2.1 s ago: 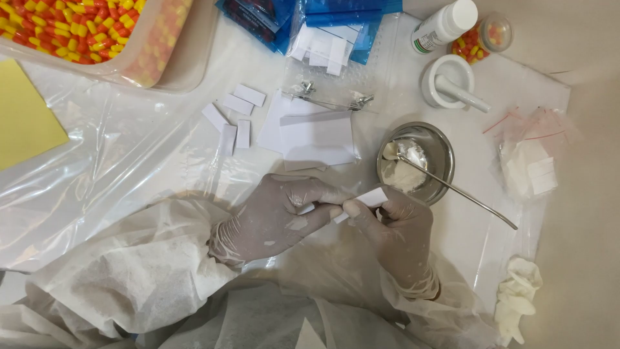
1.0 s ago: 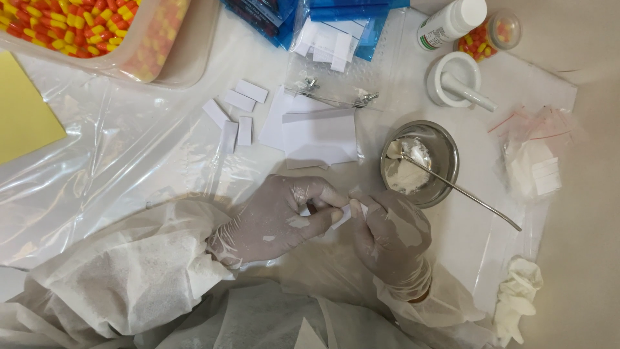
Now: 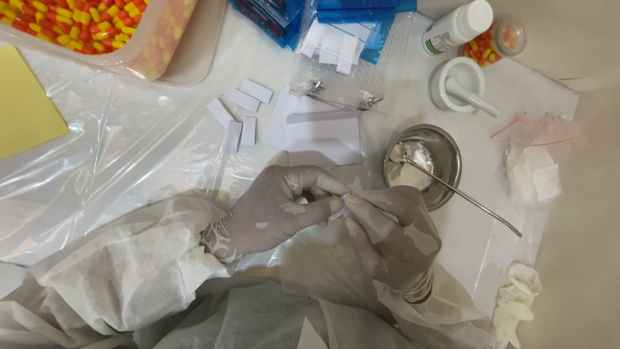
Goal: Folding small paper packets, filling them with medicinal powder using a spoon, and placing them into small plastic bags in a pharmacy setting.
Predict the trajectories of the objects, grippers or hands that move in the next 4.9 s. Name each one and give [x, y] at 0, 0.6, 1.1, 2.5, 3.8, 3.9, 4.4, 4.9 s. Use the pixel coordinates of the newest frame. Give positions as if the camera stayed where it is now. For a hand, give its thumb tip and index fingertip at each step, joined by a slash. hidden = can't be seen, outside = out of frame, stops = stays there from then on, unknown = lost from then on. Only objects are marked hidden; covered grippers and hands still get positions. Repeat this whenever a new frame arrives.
white paper packet: [341, 207] [345, 202] [347, 199] [344, 200] [349, 196] stops
left hand: [340, 204]/[350, 196] [335, 200]/[348, 198] [339, 200]/[360, 177] [343, 208]/[362, 165] [342, 202]/[358, 156] [341, 197]/[357, 156] [337, 185]/[350, 165] [337, 193]/[346, 187]
right hand: [355, 214]/[351, 204] [363, 211]/[367, 191] [358, 207]/[362, 192] [352, 203]/[352, 195] [359, 201]/[362, 194] [359, 197]/[362, 193] [357, 203]/[359, 195] [356, 200]/[352, 197]

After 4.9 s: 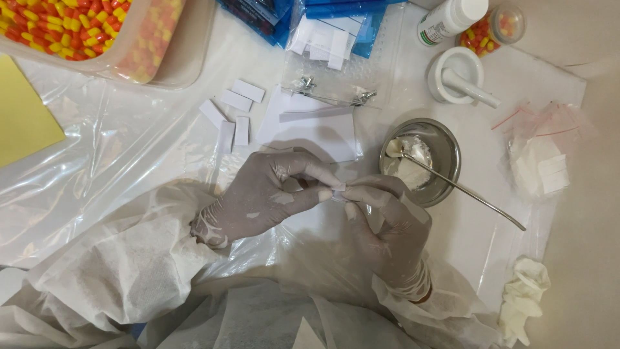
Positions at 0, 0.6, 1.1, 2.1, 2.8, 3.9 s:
white paper packet: [337, 192] [336, 193] [335, 188] [333, 202] [330, 203] [325, 196]
left hand: [329, 191]/[338, 185] [329, 186]/[338, 184] [328, 189]/[336, 182] [328, 201]/[331, 200] [315, 198]/[322, 201] [302, 180]/[320, 191]
right hand: [349, 198]/[344, 194] [350, 196]/[351, 191] [352, 194]/[352, 188] [336, 204]/[339, 199] [330, 208]/[328, 209] [331, 195]/[331, 203]

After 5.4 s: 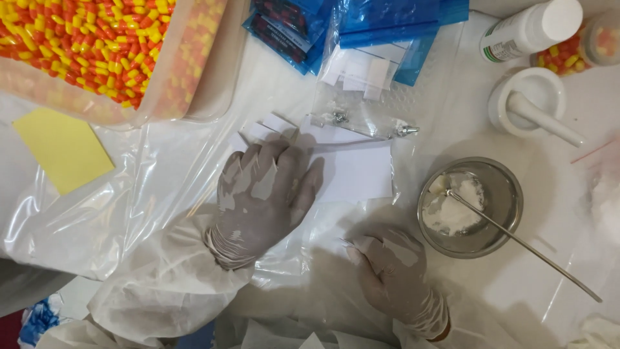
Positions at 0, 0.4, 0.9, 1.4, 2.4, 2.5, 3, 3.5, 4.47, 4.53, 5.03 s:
white paper packet: [344, 243] [347, 241] [350, 240] [352, 243] [355, 258] [353, 261] [349, 258] [348, 260] [345, 257] [344, 257] [271, 210]
left hand: [317, 159]/[289, 162] [307, 162]/[297, 146] [322, 166]/[319, 141] [335, 171]/[330, 150] [362, 255]/[354, 252] [366, 259]/[357, 256] [349, 260]/[342, 248] [350, 263]/[348, 259] [338, 249]/[328, 250] [336, 246]/[325, 250] [262, 213]/[254, 212]
right hand: [355, 242]/[351, 237] [358, 240]/[354, 241] [357, 240]/[353, 235] [357, 239]/[355, 242] [352, 248]/[355, 252] [351, 251]/[352, 253] [357, 256]/[362, 273] [355, 255]/[349, 260] [350, 299]/[373, 316] [360, 321]/[380, 337] unknown

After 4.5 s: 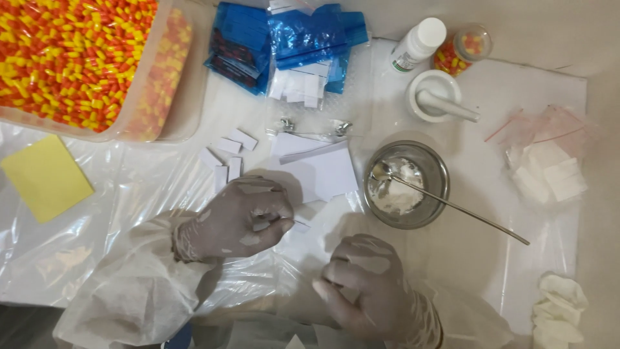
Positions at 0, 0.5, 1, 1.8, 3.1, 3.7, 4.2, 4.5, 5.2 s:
white paper packet: [298, 225] [235, 199] stops
clear zip bag with red stripe: hidden hidden [549, 176] outside [321, 221] [332, 215] [345, 210] [347, 203] [337, 211]
left hand: [292, 219]/[284, 225] [229, 205]/[222, 206] [223, 187]/[207, 181] [310, 208]/[308, 204] [321, 231]/[309, 250] [334, 240]/[316, 249] [330, 231]/[324, 241] [338, 240]/[323, 242] [307, 236]/[300, 243]

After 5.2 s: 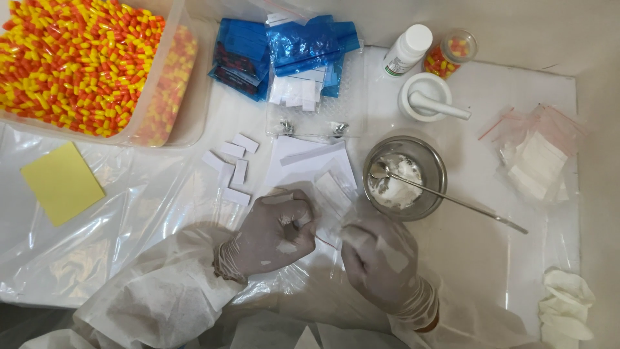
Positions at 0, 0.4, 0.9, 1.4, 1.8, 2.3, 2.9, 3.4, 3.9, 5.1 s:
white paper packet: [236, 197] [236, 197] [236, 197] [236, 197] [236, 197] [236, 197] [236, 197] [236, 197] [249, 196] [219, 222]
clear zip bag with red stripe: [332, 206] [331, 222] [310, 240] [323, 251] [315, 253] [319, 242] [283, 262] [197, 232] [207, 223] [207, 224]
left hand: [305, 230]/[297, 237] [302, 227]/[296, 229] [328, 257]/[357, 212] [310, 234]/[343, 248] [311, 225]/[355, 232] [297, 225]/[320, 218] [307, 274]/[310, 220] [221, 245]/[188, 198] [227, 233]/[196, 191] [225, 241]/[188, 186]
right hand: [352, 230]/[339, 233] [336, 243]/[328, 255] [335, 243]/[331, 244] [350, 233]/[333, 224] [339, 245]/[329, 247] [360, 245]/[350, 248] [308, 265]/[301, 265] [231, 208]/[240, 192] [253, 199]/[252, 199] [246, 204]/[254, 199]

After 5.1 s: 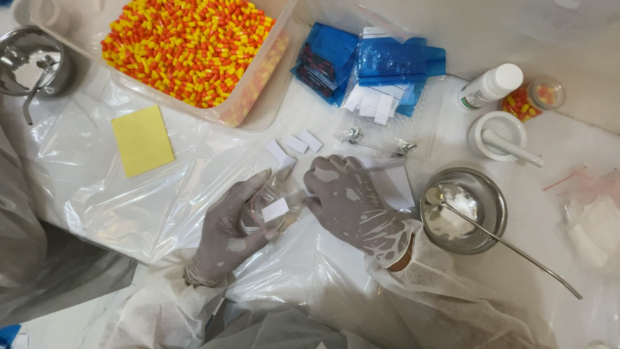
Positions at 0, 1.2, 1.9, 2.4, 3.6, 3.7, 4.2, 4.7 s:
folded white paper packet: [286, 168] [286, 168] [284, 182] [282, 194] hidden hidden hidden hidden
folded white paper packet: [277, 151] [277, 151] [290, 168] [293, 169] [295, 191] [295, 188] [270, 212] hidden
left hand: [285, 229]/[263, 170] [286, 222]/[262, 169] [285, 224]/[250, 164] [291, 216]/[265, 166] [293, 228]/[257, 161] [293, 228]/[256, 162] [296, 225]/[268, 165] [296, 232]/[261, 164]
right hand: [306, 199]/[313, 196] [294, 183]/[288, 179] [306, 185]/[306, 190] [297, 199]/[289, 199] [301, 191]/[305, 192] [305, 189]/[306, 193] [269, 218]/[265, 218] [314, 168]/[298, 147]

